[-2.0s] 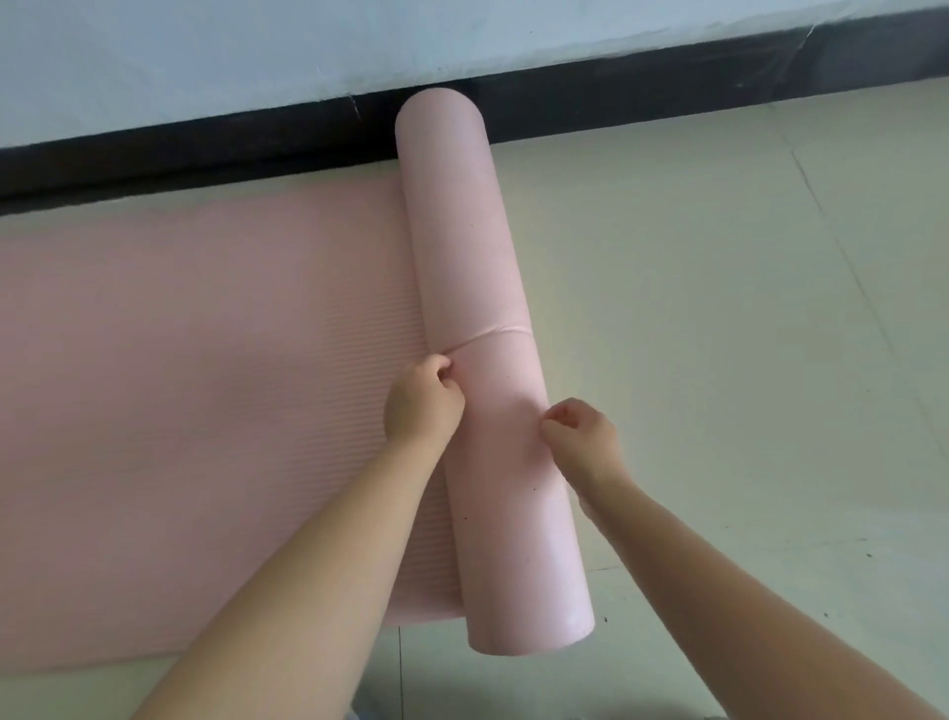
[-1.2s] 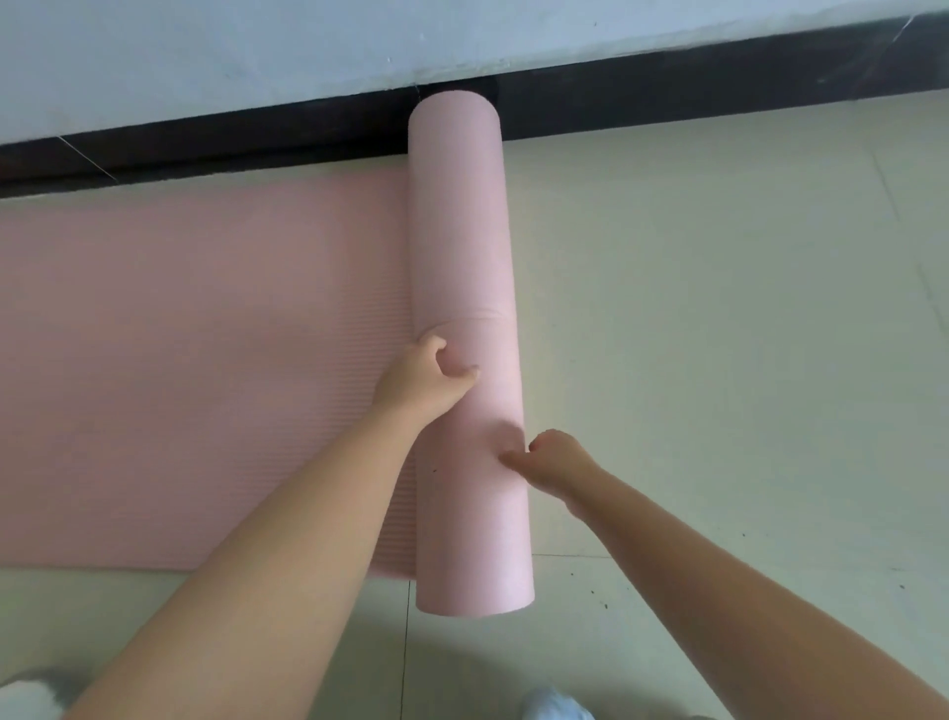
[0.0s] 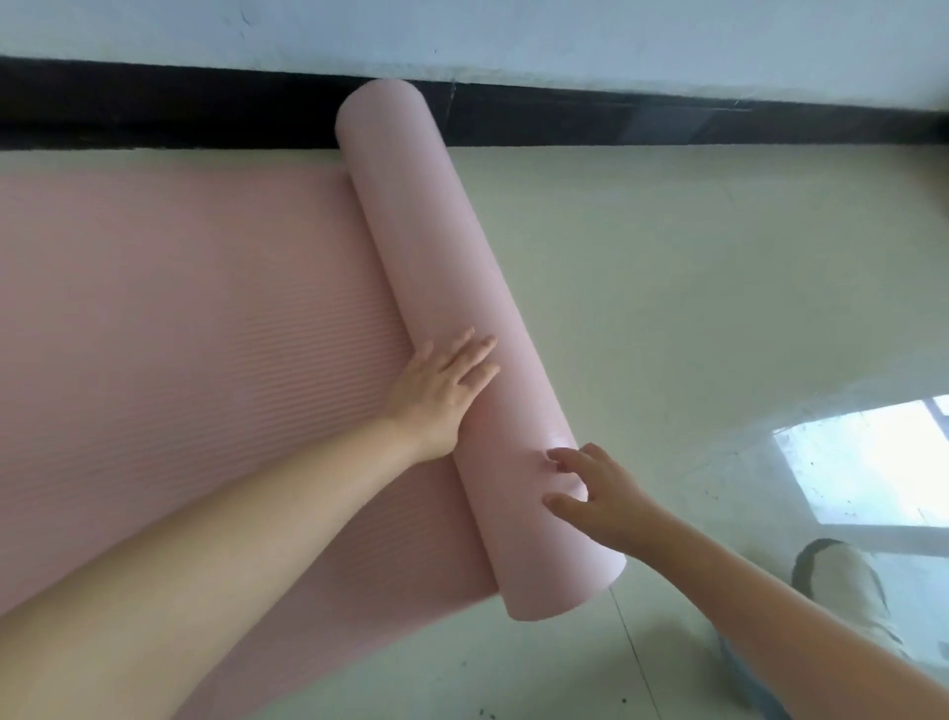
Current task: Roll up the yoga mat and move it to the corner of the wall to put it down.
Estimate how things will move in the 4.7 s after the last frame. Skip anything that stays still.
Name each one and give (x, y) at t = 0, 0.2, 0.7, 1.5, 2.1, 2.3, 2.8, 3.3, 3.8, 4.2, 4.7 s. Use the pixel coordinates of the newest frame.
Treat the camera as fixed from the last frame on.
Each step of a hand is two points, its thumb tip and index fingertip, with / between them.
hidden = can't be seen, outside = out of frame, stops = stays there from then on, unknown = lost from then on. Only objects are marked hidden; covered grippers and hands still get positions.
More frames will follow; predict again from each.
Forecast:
pink yoga mat: (472, 349) (436, 341) (411, 368) (324, 419) (336, 412) (335, 410) (280, 422) (155, 464) (62, 502) outside outside
left hand: (448, 398)/(494, 346) (425, 397)/(462, 353) (428, 411)/(391, 388) (333, 474)/(251, 456) (352, 461)/(263, 419) (346, 453)/(246, 424) (217, 531)/(268, 436) (160, 500)/(140, 453) (82, 493)/(106, 454) outside outside
right hand: (529, 497)/(535, 449) (544, 453)/(529, 429) (486, 447)/(488, 448) (386, 535)/(408, 483) outside/(431, 539) (395, 686)/(417, 564) (368, 583)/(384, 534) (288, 577)/(296, 535) (189, 596)/(235, 559) (1, 676)/(48, 659) outside

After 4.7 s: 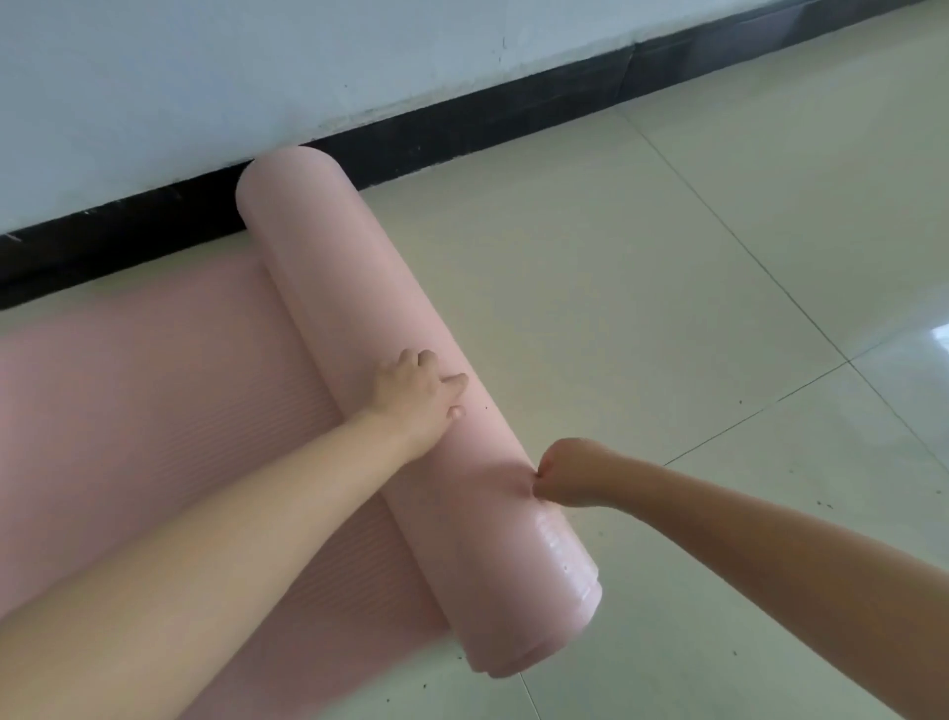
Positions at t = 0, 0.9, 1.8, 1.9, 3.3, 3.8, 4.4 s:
pink yoga mat: (415, 401) (300, 486) (109, 617) (98, 624) outside outside hidden
left hand: (462, 396)/(455, 367) (315, 516)/(342, 454) (118, 542)/(143, 506) (96, 550)/(123, 513) outside outside unknown
right hand: (542, 480)/(549, 498) (426, 577)/(426, 549) (216, 635)/(252, 610) (204, 624)/(237, 603) outside outside unknown

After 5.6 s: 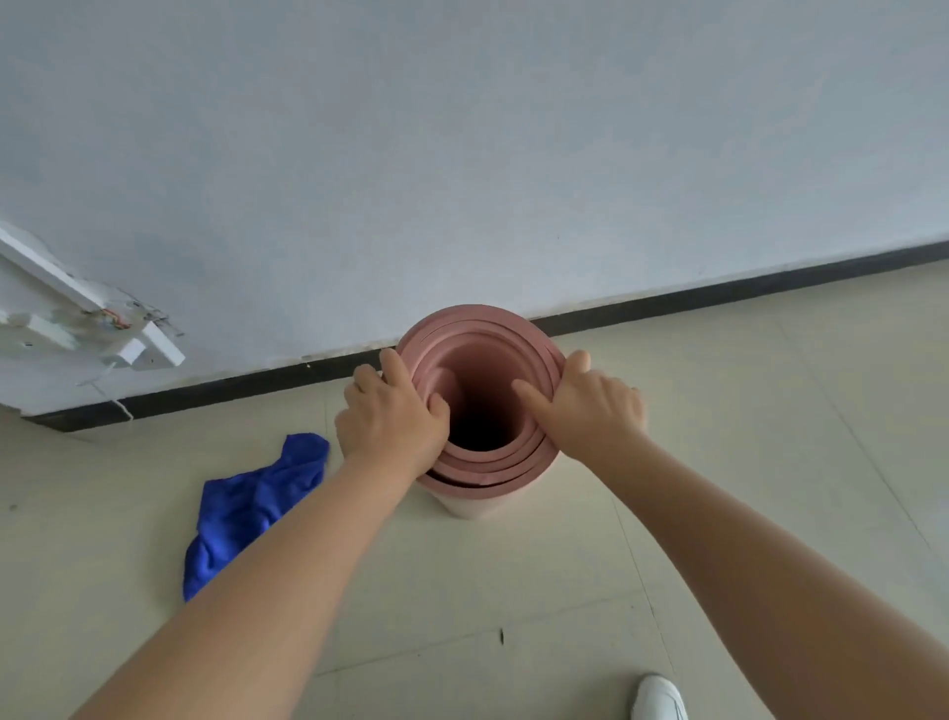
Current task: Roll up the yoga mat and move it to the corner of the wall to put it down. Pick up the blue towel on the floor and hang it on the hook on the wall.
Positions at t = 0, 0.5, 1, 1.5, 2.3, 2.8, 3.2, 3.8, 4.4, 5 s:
pink yoga mat: (477, 408) (676, 494) outside hidden outside outside outside outside outside outside
left hand: (429, 388)/(387, 361) (601, 431)/(576, 398) outside unknown
right hand: (520, 371)/(568, 375) (759, 499)/(794, 512) outside unknown

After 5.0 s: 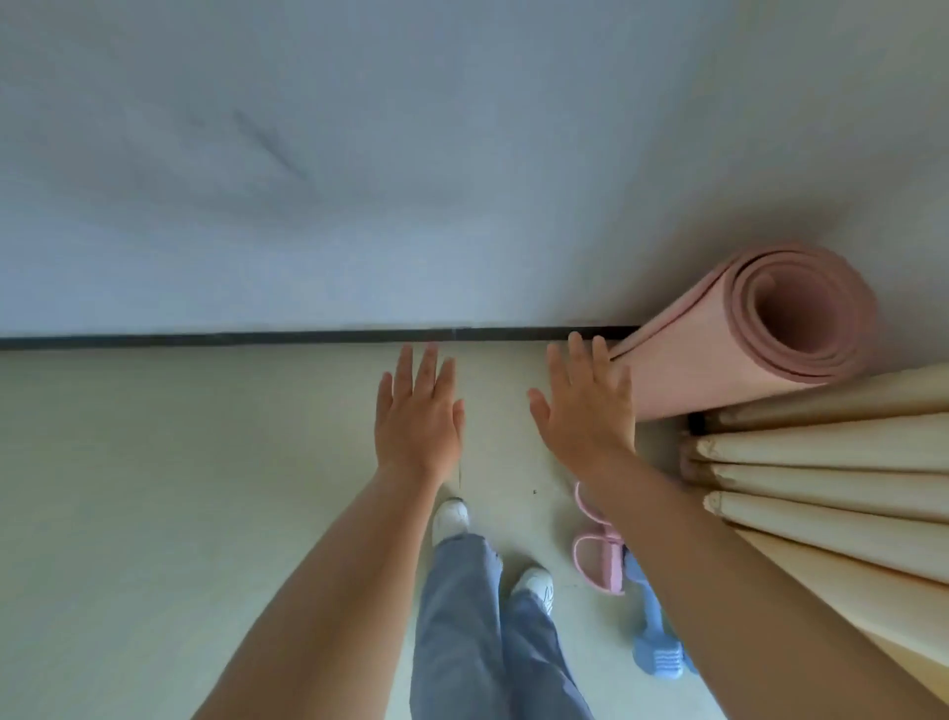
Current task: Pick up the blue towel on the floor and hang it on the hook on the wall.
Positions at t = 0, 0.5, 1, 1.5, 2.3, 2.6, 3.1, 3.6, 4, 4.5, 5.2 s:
left hand: (459, 391)/(447, 344) outside outside outside outside outside outside outside outside outside outside
right hand: (532, 381)/(554, 333) (83, 698)/(109, 620) outside outside outside outside outside outside outside outside outside

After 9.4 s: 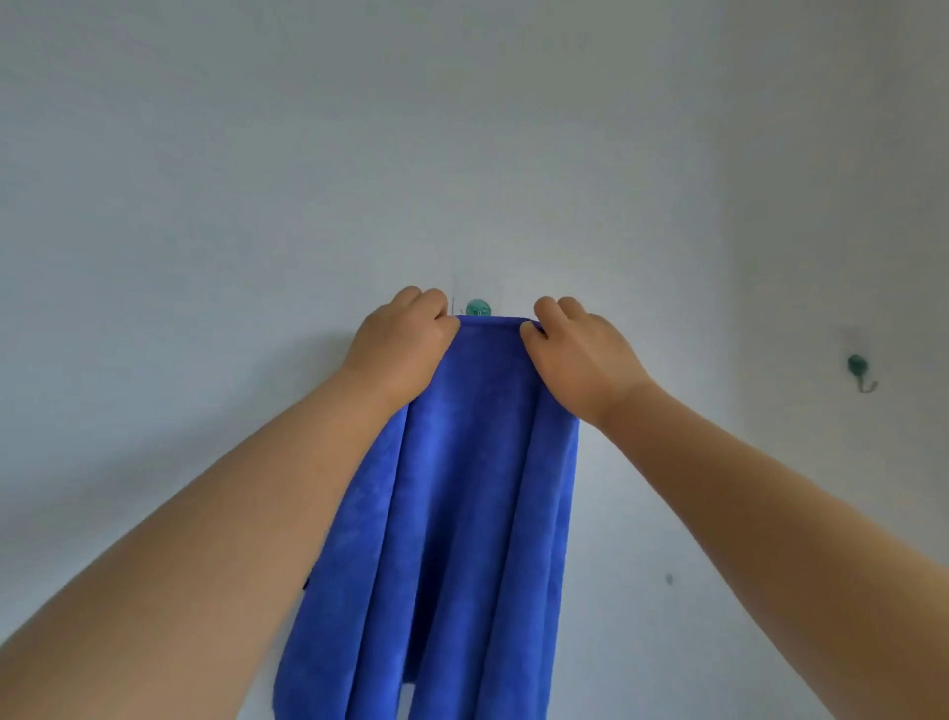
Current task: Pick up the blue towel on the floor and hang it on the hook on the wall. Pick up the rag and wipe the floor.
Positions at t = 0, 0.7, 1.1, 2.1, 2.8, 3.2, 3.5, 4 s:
blue towel: (452, 520) (485, 567) outside hidden hidden hidden hidden hidden
left hand: (427, 311)/(444, 307) (435, 398)/(433, 395) outside unknown
right hand: (534, 319)/(529, 329) (534, 450)/(524, 445) outside unknown

